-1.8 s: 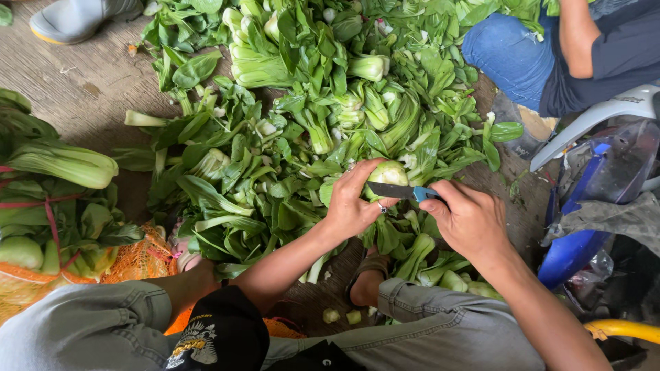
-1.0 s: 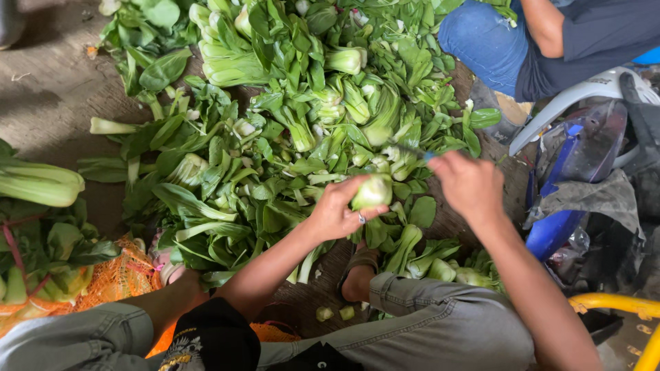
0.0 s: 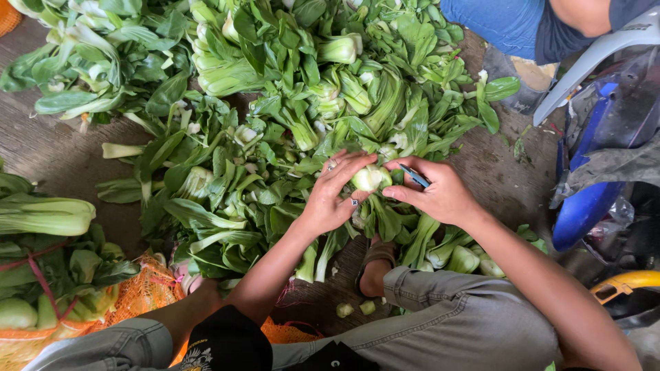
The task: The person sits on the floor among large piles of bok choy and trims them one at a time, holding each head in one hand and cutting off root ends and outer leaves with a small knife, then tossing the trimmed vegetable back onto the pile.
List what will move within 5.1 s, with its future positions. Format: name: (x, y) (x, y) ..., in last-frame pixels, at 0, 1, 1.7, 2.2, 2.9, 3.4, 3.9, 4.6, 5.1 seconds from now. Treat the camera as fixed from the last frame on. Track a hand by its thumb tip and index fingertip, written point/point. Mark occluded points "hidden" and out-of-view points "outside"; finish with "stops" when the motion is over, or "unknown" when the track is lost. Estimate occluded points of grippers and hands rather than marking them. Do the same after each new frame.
small knife with blue handle: (415, 176) (413, 152) (380, 200) (413, 179) (481, 135) (415, 149) (402, 154) (373, 198) (376, 195)
slender bok choy head: (371, 182) (381, 200) (352, 218) hidden hidden hidden hidden hidden hidden
leafy bok choy head: (301, 130) (301, 130) (301, 130) (301, 130) (301, 126) (347, 150) (378, 177) (356, 186) (355, 192)
left hand: (370, 193)/(373, 157) (370, 188)/(379, 182) (278, 153)/(261, 136) (278, 149)/(275, 138) (325, 134)/(292, 139) (351, 161)/(362, 154) (383, 209)/(355, 175) (373, 207)/(362, 166) (369, 211)/(368, 182)
right hand: (388, 194)/(388, 170) (392, 170)/(400, 158) (370, 219)/(372, 203) outside (481, 154)/(472, 148) (398, 175)/(408, 144) (381, 185)/(398, 152) (380, 205)/(403, 194) (378, 204)/(402, 184)

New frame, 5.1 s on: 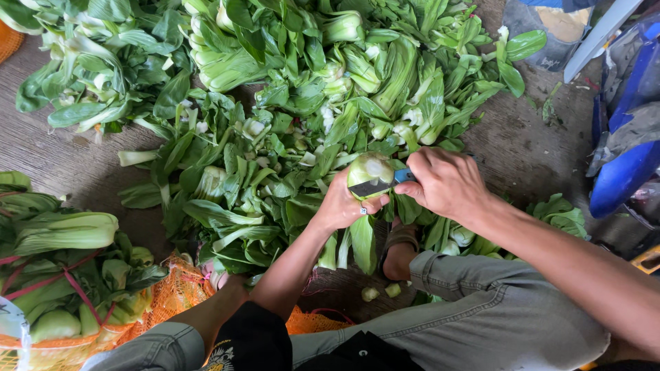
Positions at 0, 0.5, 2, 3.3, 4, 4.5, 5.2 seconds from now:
small knife with blue handle: (392, 180) (427, 132) (453, 171) (404, 151) (417, 168) (422, 148) (430, 144)
leafy bok choy head: (369, 179) (379, 182) (406, 176) (375, 172) (387, 176) (343, 165) (377, 175)
left hand: (386, 200)/(383, 168) (394, 212)/(393, 164) (412, 190)/(408, 145) (363, 172)/(372, 153) (375, 202)/(360, 144) (361, 177)/(335, 150) (365, 185)/(369, 148)
right hand: (395, 191)/(420, 167) (437, 133)/(431, 157) (439, 181)/(436, 145) (382, 194)/(381, 153) (391, 204)/(394, 154) (394, 184)/(390, 160) (401, 169)/(387, 146)

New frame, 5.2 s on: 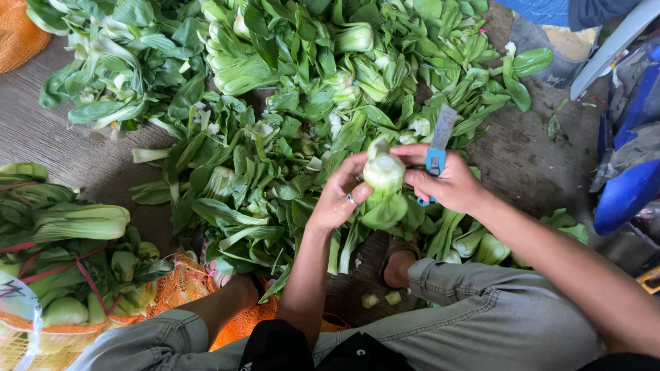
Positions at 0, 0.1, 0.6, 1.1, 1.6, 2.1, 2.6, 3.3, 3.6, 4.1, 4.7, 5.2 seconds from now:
small knife with blue handle: (437, 151) (440, 147) (425, 144) (411, 174) (385, 180) (403, 172) (405, 185) (407, 200) (422, 198) (423, 183) (397, 166) (390, 170)
leafy bok choy head: (384, 180) (384, 184) (378, 168) (343, 154) (358, 172) (376, 173) (361, 231) hidden hidden hidden hidden hidden
bok choy head with ragged base: (343, 91) (343, 91) (343, 91) (343, 91) (343, 91) (343, 91) (343, 91) (343, 91) (343, 91) (343, 91) (357, 154) (370, 166)
left hand: (372, 190)/(377, 154) (373, 188)/(377, 151) (389, 191)/(378, 151) (356, 169)/(335, 138) (367, 197)/(350, 162) (381, 192)/(369, 153) (255, 146)/(244, 142) (332, 192)/(330, 178) (317, 180)/(315, 178) (336, 82)/(342, 51) (343, 156)/(353, 133) (380, 189)/(373, 152)
right hand: (407, 175)/(395, 152) (409, 172)/(398, 153) (403, 170)/(402, 153) (404, 195)/(401, 187) (415, 182)/(402, 158) (383, 184)/(383, 150) (368, 217)/(357, 186) (391, 213)/(390, 187) (426, 217)/(426, 199) (433, 198)/(425, 183) (408, 174)/(426, 166) (399, 177)/(423, 163)

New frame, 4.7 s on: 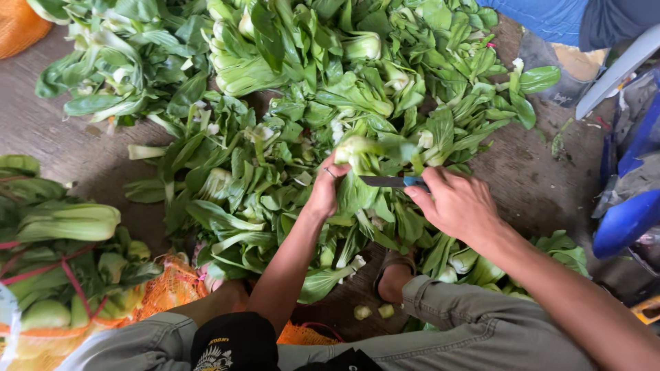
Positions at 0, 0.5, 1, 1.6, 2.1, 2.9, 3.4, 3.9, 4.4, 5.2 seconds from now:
small knife with blue handle: (400, 181) (393, 186) (425, 163) (428, 168) (425, 168) (395, 204) (454, 154) (374, 226) (403, 207) (460, 171)
bok choy head with ragged base: (359, 165) (372, 180) (385, 216) (363, 195) (358, 183) (365, 195) (361, 184) (362, 252) hidden hidden
left hand: (345, 166)/(356, 143) (381, 204)/(376, 166) (380, 248)/(395, 224) (339, 163)/(378, 168) (366, 201)/(367, 166) (371, 211)/(376, 181) (379, 200)/(377, 174) (277, 142)/(266, 117) (310, 150)/(305, 137) (383, 117)/(396, 91)
right hand: (410, 190)/(430, 183) (402, 194)/(428, 180) (432, 171)/(455, 170) (438, 162)/(408, 183) (408, 205)/(415, 192) (417, 201)/(418, 194) (437, 178)/(431, 175) (376, 259)/(374, 237) (517, 29)/outside (465, 191)/(470, 176)

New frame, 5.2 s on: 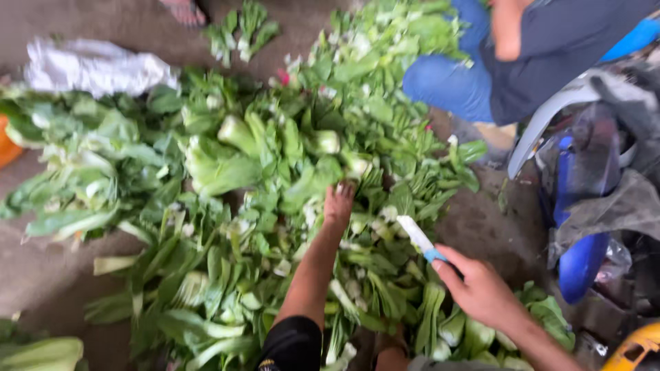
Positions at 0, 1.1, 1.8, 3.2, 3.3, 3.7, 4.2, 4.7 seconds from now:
small knife with blue handle: (426, 246) (446, 234) (415, 226) (398, 234) (396, 236) (389, 241) (416, 229) (379, 285)
plump bok choy head: hidden (338, 206) (318, 224) (299, 250) (298, 249) (305, 249) (317, 264) (362, 287)
left hand: (349, 199)/(357, 176) (346, 213)/(344, 188) (336, 224)/(305, 209) (319, 241)/(287, 226) (316, 238)/(283, 224) (324, 240)/(297, 223) (339, 256)/(309, 228) (371, 294)/(358, 257)
right hand: (435, 265)/(435, 249) (451, 251)/(446, 240) (430, 251)/(420, 249) (415, 262)/(403, 226) (412, 260)/(401, 224) (408, 265)/(392, 231) (423, 259)/(417, 245) (393, 292)/(414, 279)

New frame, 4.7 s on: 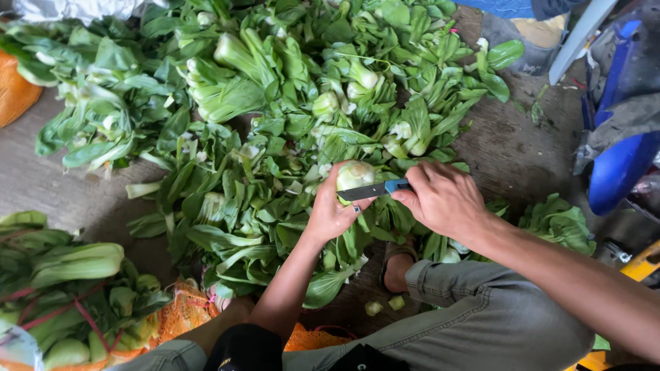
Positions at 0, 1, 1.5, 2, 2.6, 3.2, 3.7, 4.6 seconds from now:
small knife with blue handle: (382, 189) (449, 141) (405, 189) (413, 179) (394, 206) (400, 172) (422, 167) (472, 156)
plump bok choy head: (355, 182) (371, 189) (379, 203) (356, 182) (368, 200) (370, 177) (397, 174) (406, 173)
left hand: (373, 197)/(359, 163) (396, 207)/(376, 167) (389, 226)/(382, 176) (354, 197)/(372, 170) (356, 218)/(381, 192) (359, 179)/(372, 157) (340, 158)/(341, 161) (331, 226)/(320, 211)
right hand: (395, 195)/(418, 181) (453, 144)/(437, 167) (389, 220)/(378, 182) (423, 185)/(446, 176) (398, 220)/(427, 192) (389, 207)/(388, 157) (394, 187)/(398, 145) (432, 167)/(465, 149)

